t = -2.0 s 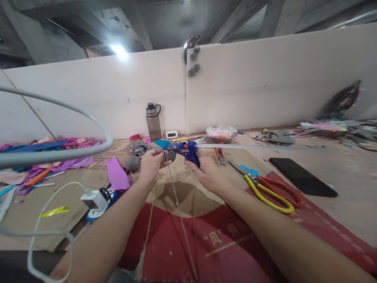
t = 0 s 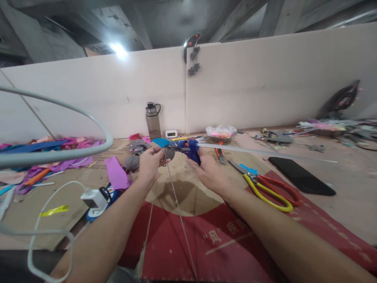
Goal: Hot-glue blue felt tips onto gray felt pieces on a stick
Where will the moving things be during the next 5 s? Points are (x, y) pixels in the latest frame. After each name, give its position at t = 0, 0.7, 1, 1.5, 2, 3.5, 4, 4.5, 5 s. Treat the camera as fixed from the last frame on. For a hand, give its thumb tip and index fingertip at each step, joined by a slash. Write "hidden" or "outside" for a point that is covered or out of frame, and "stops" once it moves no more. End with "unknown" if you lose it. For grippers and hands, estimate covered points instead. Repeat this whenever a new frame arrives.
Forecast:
gray felt piece with blue tip: (166, 149) (166, 148) (166, 148) (166, 148) (165, 147) (174, 150) (178, 152) stops
blue hot glue gun: (190, 149) (191, 147) (191, 147) (192, 147) (194, 146) hidden hidden (192, 159) (192, 159)
left hand: (167, 149)/(163, 152) (167, 148)/(163, 151) (167, 148)/(163, 151) (167, 148)/(163, 151) (166, 147)/(162, 149) (174, 152)/(172, 154) (177, 153)/(174, 155) (178, 152)/(176, 153) (178, 152)/(175, 153)
right hand: (189, 158)/(186, 148) (191, 157)/(188, 145) (190, 157)/(187, 147) (190, 157)/(187, 147) (192, 156)/(189, 145) (180, 157)/(182, 159) (190, 152)/(190, 154) stops

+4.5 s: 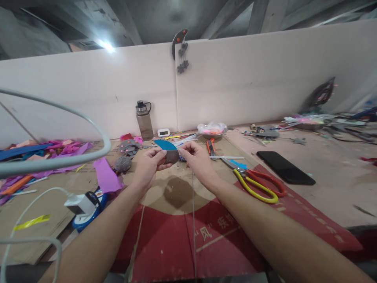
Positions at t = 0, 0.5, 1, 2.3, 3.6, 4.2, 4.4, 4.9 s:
gray felt piece with blue tip: (169, 152) (170, 151) (171, 152) (172, 151) (171, 152) (172, 152) (171, 153) (177, 146)
left hand: (168, 151)/(166, 152) (168, 152)/(166, 152) (168, 152)/(169, 152) (173, 155)/(169, 154) (169, 152)/(170, 152) (170, 152)/(168, 154) (169, 152)/(168, 153) (174, 146)/(175, 146)

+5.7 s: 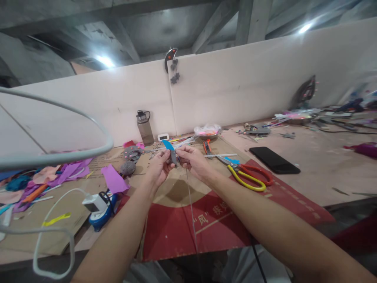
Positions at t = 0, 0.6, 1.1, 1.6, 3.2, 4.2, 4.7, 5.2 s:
gray felt piece with blue tip: (171, 152) (179, 146) (179, 148) (176, 148) (159, 143) (160, 144) (159, 145) (157, 146)
blue hot glue gun: hidden hidden hidden hidden (192, 161) (189, 160) (191, 141) (190, 133)
left hand: (171, 150)/(171, 151) (180, 155)/(180, 150) (177, 153)/(176, 151) (172, 152)/(172, 152) (156, 146)/(154, 149) stops
right hand: (178, 151)/(180, 155) (179, 151)/(180, 153) (178, 152)/(179, 153) (176, 153)/(177, 155) (203, 153)/(205, 152) (189, 167)/(192, 167) (191, 148)/(192, 148) (188, 143)/(191, 139)

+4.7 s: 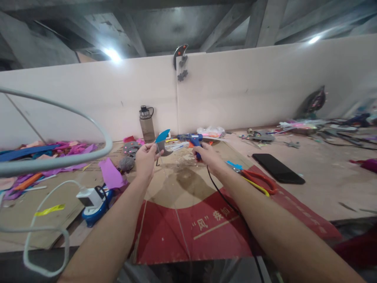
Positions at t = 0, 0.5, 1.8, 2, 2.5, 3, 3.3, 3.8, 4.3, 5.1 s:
gray felt piece with blue tip: (161, 141) (159, 143) (162, 142) (163, 143) (162, 143) (161, 142) (160, 142) (160, 141) (163, 141) (171, 145)
blue hot glue gun: (194, 141) (194, 132) (182, 145) (182, 145) (183, 145) (184, 144) (185, 143) (187, 141) (190, 143) hidden
left hand: (157, 144)/(156, 146) (155, 144)/(154, 148) (159, 145)/(158, 146) (159, 145)/(158, 145) (159, 145)/(158, 145) (158, 144)/(157, 145) (158, 144)/(156, 145) (157, 144)/(156, 144) (158, 143)/(156, 145) (166, 147)/(165, 147)
right hand: (194, 148)/(195, 148) (192, 143)/(195, 139) (182, 156)/(180, 146) (182, 156)/(180, 148) (183, 155)/(181, 144) (184, 153)/(182, 142) (184, 153)/(183, 141) (186, 151)/(186, 141) (188, 151)/(188, 147) (172, 154)/(176, 156)

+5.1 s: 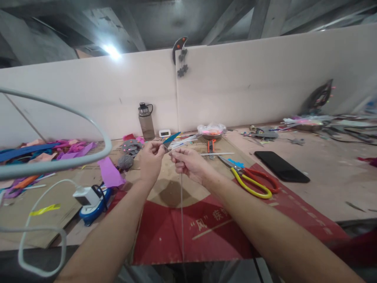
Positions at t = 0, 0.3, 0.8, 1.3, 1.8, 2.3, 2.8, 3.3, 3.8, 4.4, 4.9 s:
gray felt piece with blue tip: (169, 143) (171, 143) (174, 144) (175, 145) (175, 145) (176, 147) (178, 146) (175, 149) (175, 151) (173, 150) (155, 141)
left hand: (164, 145)/(163, 145) (166, 145)/(165, 143) (168, 145)/(167, 145) (169, 145)/(169, 146) (169, 146)/(168, 147) (168, 146)/(168, 146) (177, 149)/(177, 147) (179, 154)/(182, 150) (180, 155)/(180, 154) (175, 151)/(174, 154) (154, 142)/(153, 145)
right hand: (170, 152)/(174, 155) (175, 148)/(179, 152) (180, 146)/(180, 149) (182, 143)/(182, 145) (182, 143)/(182, 147) (179, 147)/(183, 150) (179, 146)/(179, 148) (177, 149)/(177, 151) (179, 151)/(178, 153) (179, 151)/(179, 152) (175, 156)/(173, 162)

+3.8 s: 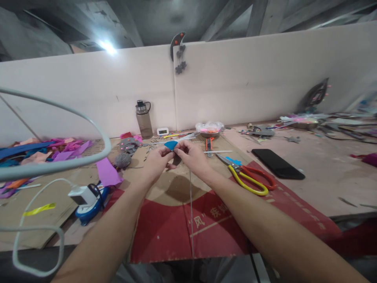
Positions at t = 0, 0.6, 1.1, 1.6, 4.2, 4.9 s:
gray felt piece with blue tip: (173, 149) (171, 148) (153, 139) (141, 136) stops
scissors with yellow and red handles: (245, 175) (245, 175) (245, 175) (245, 175) (262, 193) (213, 230)
left hand: (178, 153)/(178, 152) (173, 149)/(172, 153) (152, 140)/(151, 143) (140, 136)/(137, 139) stops
right hand: (177, 149)/(176, 151) (177, 149)/(177, 150) (173, 154)/(171, 160) (171, 159)/(175, 165) (258, 211)/(240, 181) (188, 233)/(195, 236)

